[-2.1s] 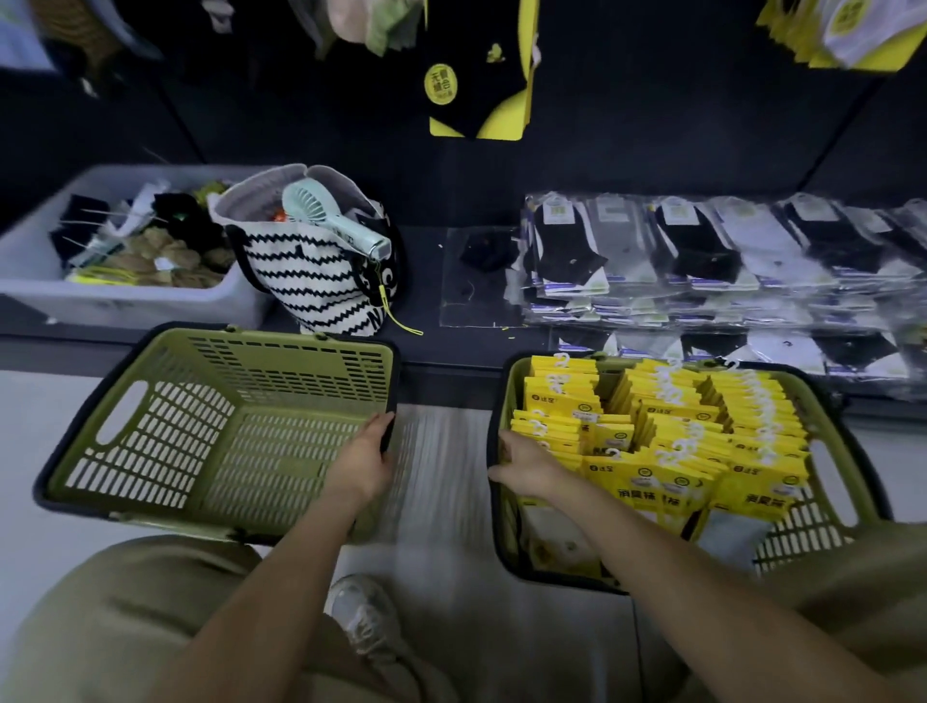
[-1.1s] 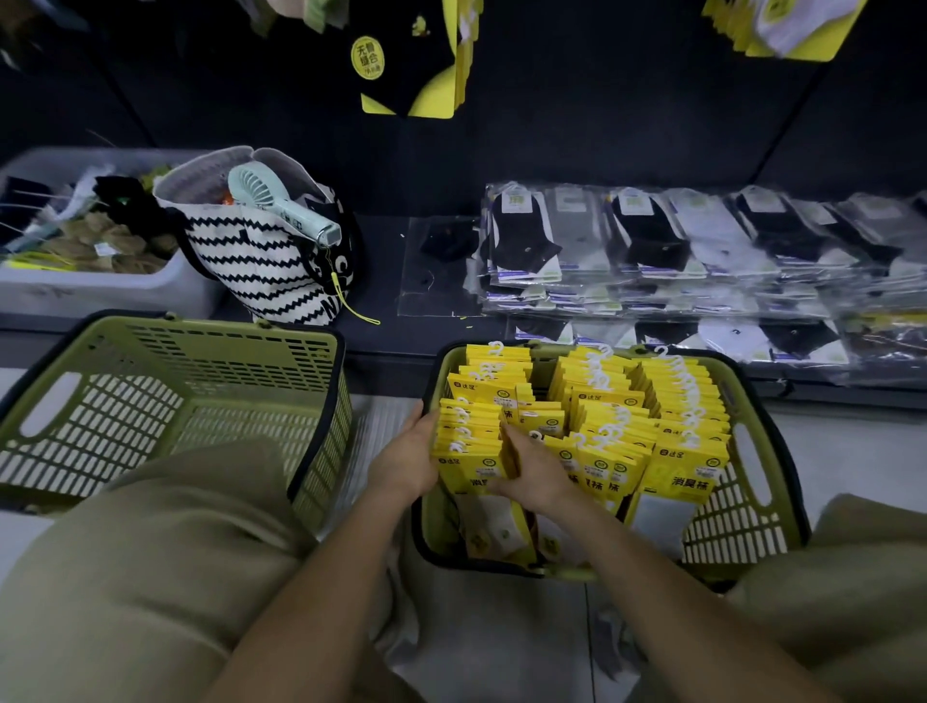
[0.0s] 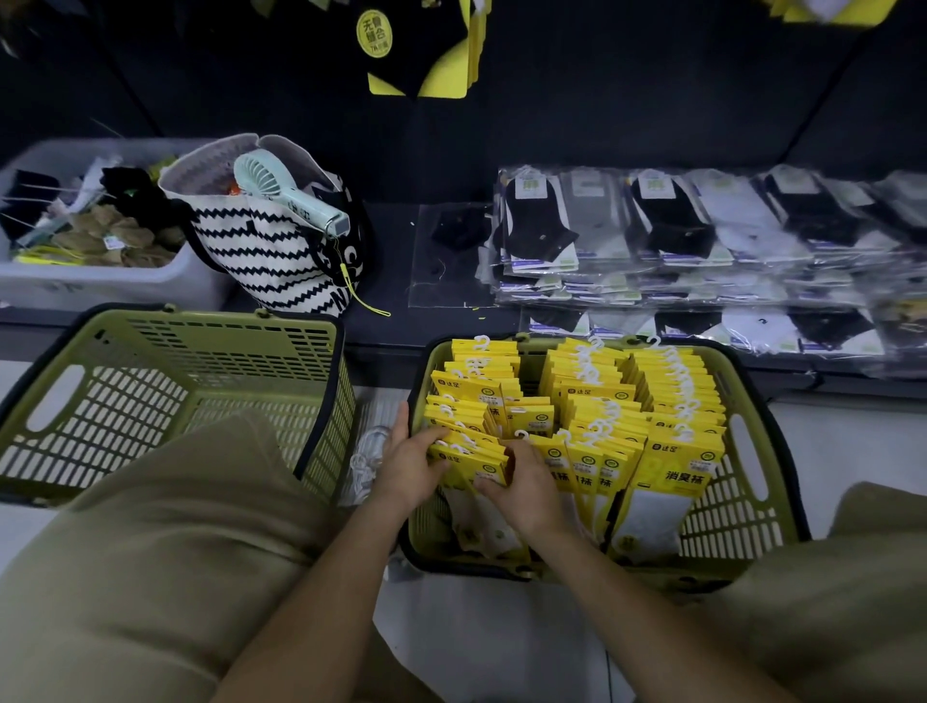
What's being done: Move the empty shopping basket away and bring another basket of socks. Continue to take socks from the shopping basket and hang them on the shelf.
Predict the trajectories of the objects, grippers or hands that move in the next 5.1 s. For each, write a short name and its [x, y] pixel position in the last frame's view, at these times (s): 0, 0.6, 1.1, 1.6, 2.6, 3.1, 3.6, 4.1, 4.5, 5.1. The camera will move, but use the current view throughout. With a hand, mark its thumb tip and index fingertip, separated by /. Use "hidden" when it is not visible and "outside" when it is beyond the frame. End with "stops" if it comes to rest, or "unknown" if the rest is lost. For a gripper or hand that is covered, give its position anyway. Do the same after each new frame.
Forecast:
beige socks on yellow card: [482, 510] [511, 474] [533, 455] [604, 298] outside outside outside outside outside outside
beige socks on yellow card: hidden hidden hidden hidden [525, 12] outside outside outside outside outside
left hand: [446, 461]/[449, 427] [504, 429]/[462, 379] [541, 385]/[521, 364] [572, 228]/[545, 199] outside outside outside outside outside outside
right hand: [474, 479]/[499, 441] [528, 434]/[536, 412] [545, 402]/[552, 377] [596, 220]/[633, 208] outside outside outside outside outside outside

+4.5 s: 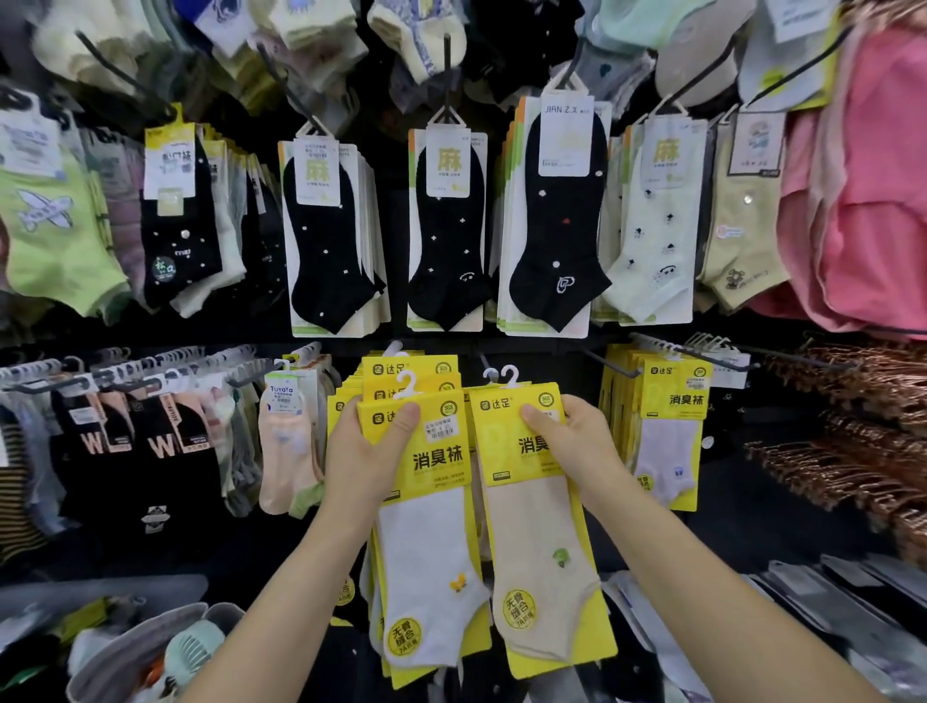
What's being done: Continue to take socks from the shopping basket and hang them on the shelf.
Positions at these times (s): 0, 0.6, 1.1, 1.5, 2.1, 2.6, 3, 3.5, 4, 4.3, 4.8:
beige socks on yellow card: [486, 510] [469, 533] hidden hidden hidden hidden hidden hidden hidden hidden hidden
beige socks on yellow card: [537, 526] [526, 535] [508, 508] [509, 474] hidden hidden hidden hidden hidden hidden hidden
white butterfly socks on yellow card: [427, 533] [400, 551] [398, 547] [442, 543] [489, 538] [494, 546] [501, 485] [493, 479] hidden hidden hidden
gray socks on yellow card: hidden hidden hidden hidden [426, 562] [427, 578] [406, 555] [421, 547] [482, 558] [516, 526] [503, 491]
black socks on yellow card: hidden hidden hidden hidden hidden hidden hidden hidden [416, 563] [416, 533] [418, 526]
left hand: [409, 399]/[392, 392] [385, 411]/[373, 401] [391, 408]/[378, 403] [438, 408]/[422, 399] [446, 439]/[434, 417] [449, 454]/[439, 427] [385, 453]/[376, 432] [409, 437]/[398, 422] [415, 437]/[425, 424] [380, 432]/[390, 421] [388, 418]/[399, 411]
right hand: [523, 403]/[525, 408] [510, 413]/[513, 427] [502, 395]/[510, 414] [485, 415]/[511, 413] [491, 416]/[503, 411] [501, 390]/[499, 401] [494, 362]/[490, 369] [505, 369]/[516, 379] [492, 432]/[496, 427] [533, 408]/[535, 412] [511, 396]/[523, 401]

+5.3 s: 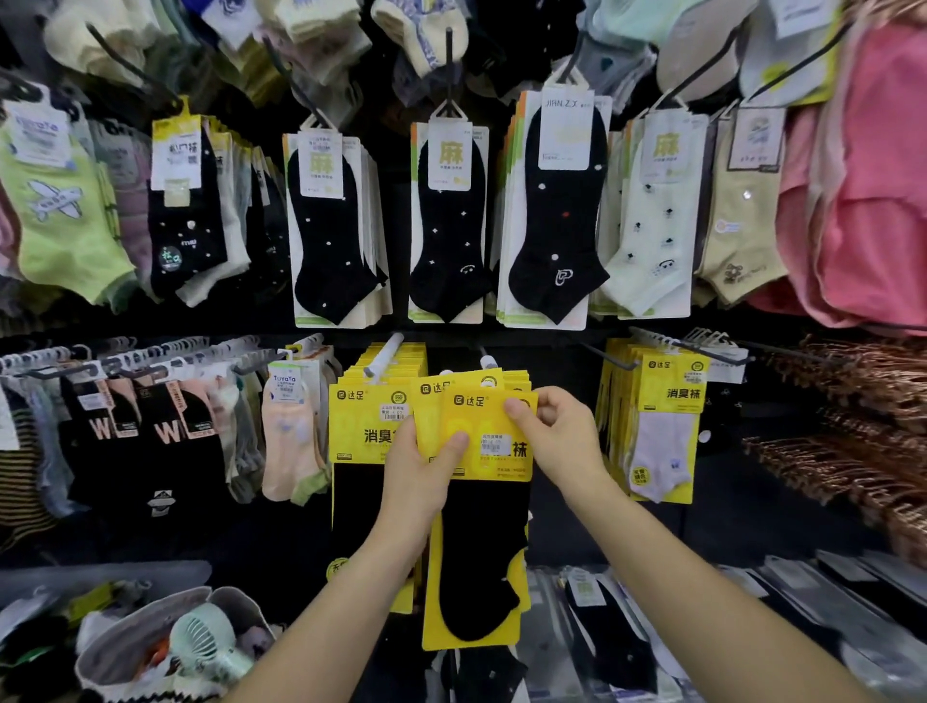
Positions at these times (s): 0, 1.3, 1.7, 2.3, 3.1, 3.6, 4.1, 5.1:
black socks on yellow card: [481, 517] [485, 485] [487, 476] [514, 518] hidden hidden hidden hidden
gray socks on yellow card: hidden [397, 525] [393, 531] [463, 536] [488, 476] [493, 469] [485, 471] [485, 471]
left hand: [460, 428]/[448, 412] [377, 448]/[384, 434] [376, 452]/[383, 440] [469, 460]/[474, 452] [488, 432]/[472, 413] [481, 396]/[455, 371] [498, 498]/[448, 455] outside
right hand: [504, 399]/[514, 403] [496, 344]/[490, 353] [492, 358]/[492, 366] [479, 408]/[475, 418] [486, 360]/[489, 365] [504, 392]/[505, 381] [524, 483]/[539, 453] outside

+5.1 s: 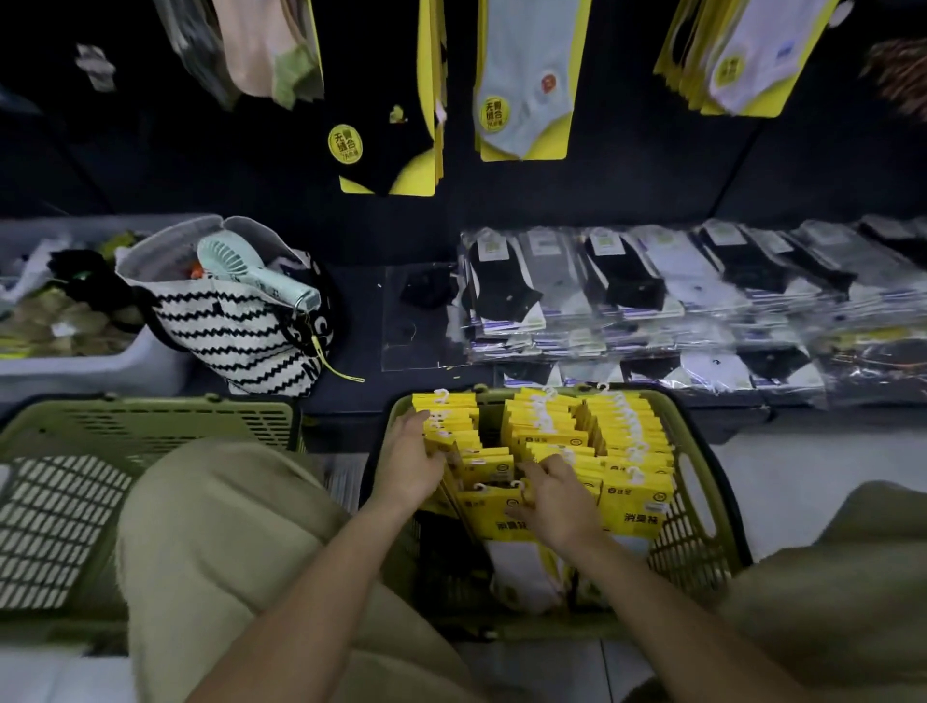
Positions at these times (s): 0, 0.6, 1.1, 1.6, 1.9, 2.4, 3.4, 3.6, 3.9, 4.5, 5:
pale pink socks on yellow card: hidden hidden [540, 557] [547, 563] [547, 533] [536, 455] [605, 132] [625, 59] [584, 33] outside outside
white butterfly socks on yellow card: hidden hidden hidden hidden hidden [483, 488] [512, 110] [495, 25] [451, 25] [492, 41] [574, 69]
left hand: [435, 448]/[429, 406] [484, 501]/[501, 476] [542, 515]/[519, 471] [540, 526]/[527, 492] [546, 490]/[530, 456] [538, 388]/[518, 364] outside outside outside outside outside
right hand: [504, 503]/[518, 462] [560, 526]/[592, 502] [552, 537]/[584, 505] [558, 535]/[579, 509] [555, 498]/[583, 479] [549, 391]/[556, 383] outside outside outside outside outside

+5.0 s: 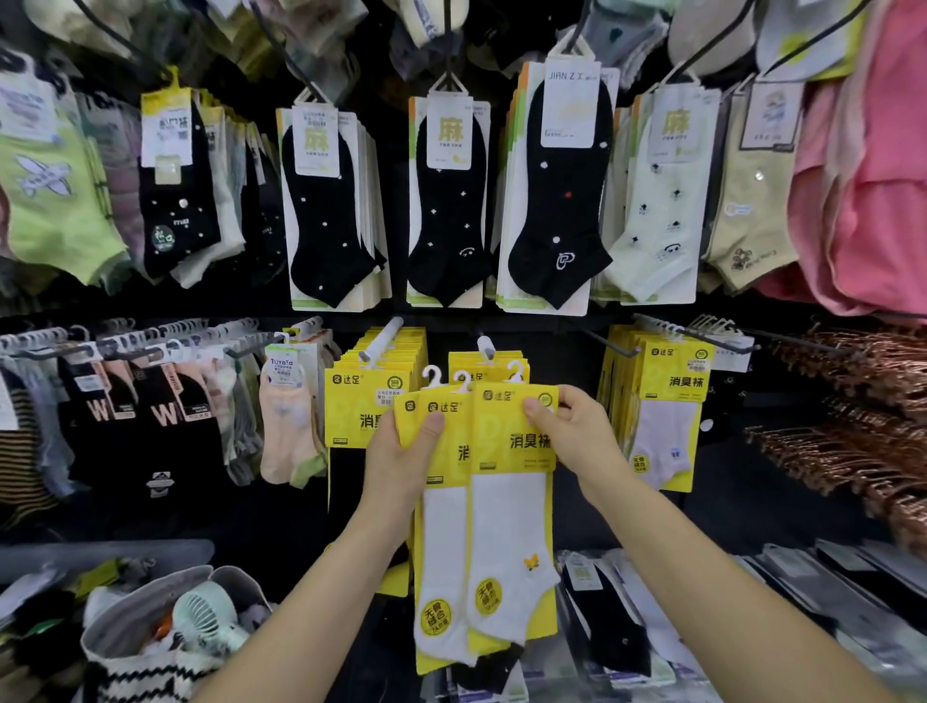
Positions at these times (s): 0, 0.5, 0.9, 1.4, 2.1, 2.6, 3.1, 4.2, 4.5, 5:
white butterfly socks on yellow card: [513, 517] [502, 474] [518, 461] hidden hidden hidden hidden hidden hidden hidden
white butterfly socks on yellow card: [442, 532] [413, 527] [465, 519] [515, 483] [498, 457] hidden hidden hidden hidden hidden
gray socks on yellow card: hidden hidden hidden [420, 493] [403, 504] [505, 510] [505, 475] hidden hidden hidden
black socks on yellow card: hidden hidden hidden hidden hidden [441, 508] [403, 501] [501, 478] [494, 460] [486, 461]
left hand: [435, 408]/[431, 401] [389, 405]/[386, 394] [450, 406]/[443, 395] [382, 396]/[385, 388] [403, 400]/[393, 395] [428, 394]/[445, 396] [367, 390]/[383, 401] [459, 389]/[436, 374] [484, 369]/[436, 354] [501, 372]/[472, 356]
right hand: [524, 398]/[528, 397] [507, 375]/[515, 382] [499, 392]/[511, 397] [530, 367]/[531, 386] [524, 372]/[542, 375] [529, 399]/[523, 406] [515, 370]/[514, 383] [519, 376]/[516, 376] [511, 384]/[536, 375] [483, 388]/[495, 360]

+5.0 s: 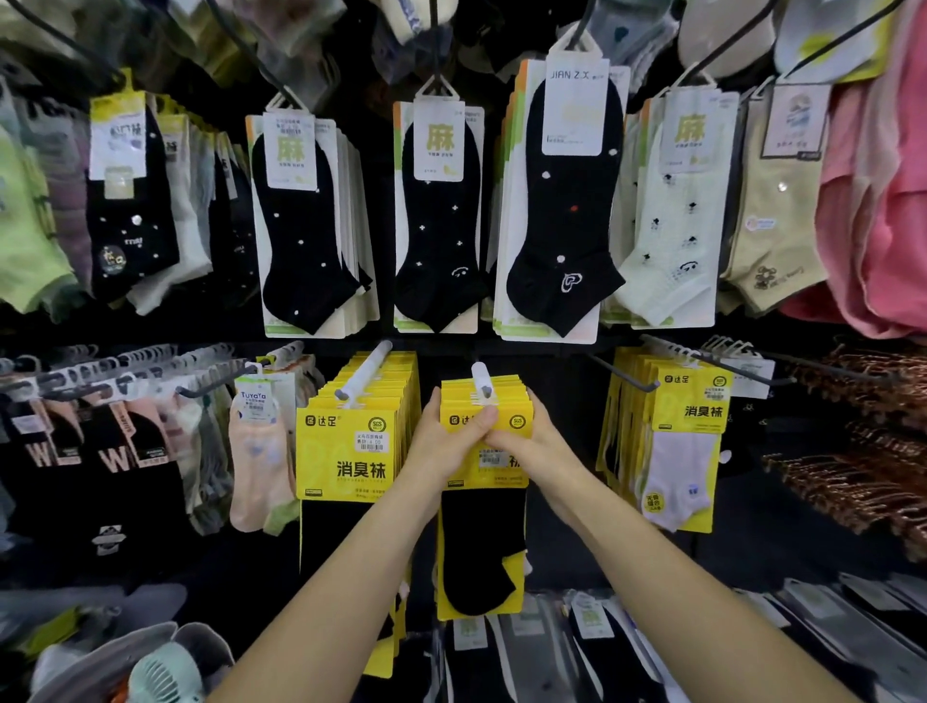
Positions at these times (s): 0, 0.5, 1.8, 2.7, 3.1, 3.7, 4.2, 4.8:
black socks on yellow card: [484, 510] [484, 505] [484, 587] stops
left hand: [500, 407]/[467, 387] [497, 442]/[472, 411] outside outside outside outside outside [502, 685]/[476, 634]
right hand: [480, 426]/[492, 391] [496, 432]/[506, 395] outside outside outside outside outside [547, 639]/[563, 621]

